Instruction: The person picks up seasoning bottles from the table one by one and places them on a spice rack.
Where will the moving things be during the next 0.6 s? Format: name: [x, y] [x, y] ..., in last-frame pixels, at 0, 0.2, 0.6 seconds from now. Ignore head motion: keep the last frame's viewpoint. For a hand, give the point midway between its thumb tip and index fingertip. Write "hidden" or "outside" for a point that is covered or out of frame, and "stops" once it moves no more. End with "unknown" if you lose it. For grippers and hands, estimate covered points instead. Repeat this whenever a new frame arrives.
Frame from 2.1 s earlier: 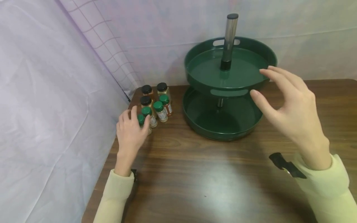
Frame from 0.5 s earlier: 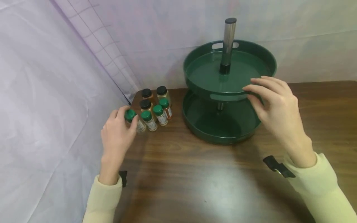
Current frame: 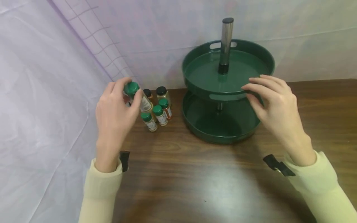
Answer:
green-capped bottle of pale seasoning: [139, 97] [143, 86] [155, 62]
left hand: [134, 86] [139, 73] [149, 49]

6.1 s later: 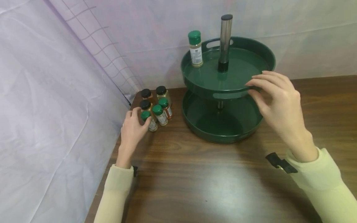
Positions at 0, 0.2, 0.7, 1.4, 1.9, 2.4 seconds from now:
green-capped bottle of pale seasoning: [150, 121] [150, 121] [148, 121] [138, 115] [132, 102] [137, 82]
left hand: [144, 113] [145, 114] [144, 114] [132, 108] [126, 94] [129, 70]
right hand: [246, 88] [245, 88] [245, 88] [244, 89] [242, 90] [238, 92]

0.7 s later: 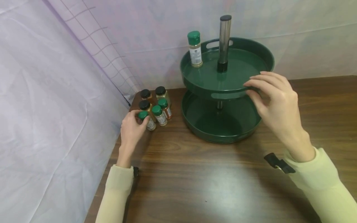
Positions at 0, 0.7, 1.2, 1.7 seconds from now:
green-capped bottle of pale seasoning: [147, 121] [138, 115] [132, 103] [136, 82]
left hand: [143, 115] [132, 108] [125, 94] [129, 70]
right hand: [244, 88] [244, 89] [241, 91] [237, 92]

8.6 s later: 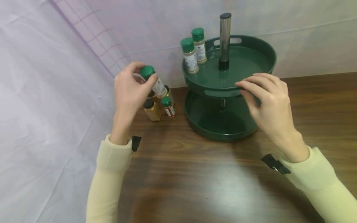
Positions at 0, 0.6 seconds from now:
green-capped bottle of pale seasoning: [155, 82] [174, 56]
left hand: [150, 71] [168, 44]

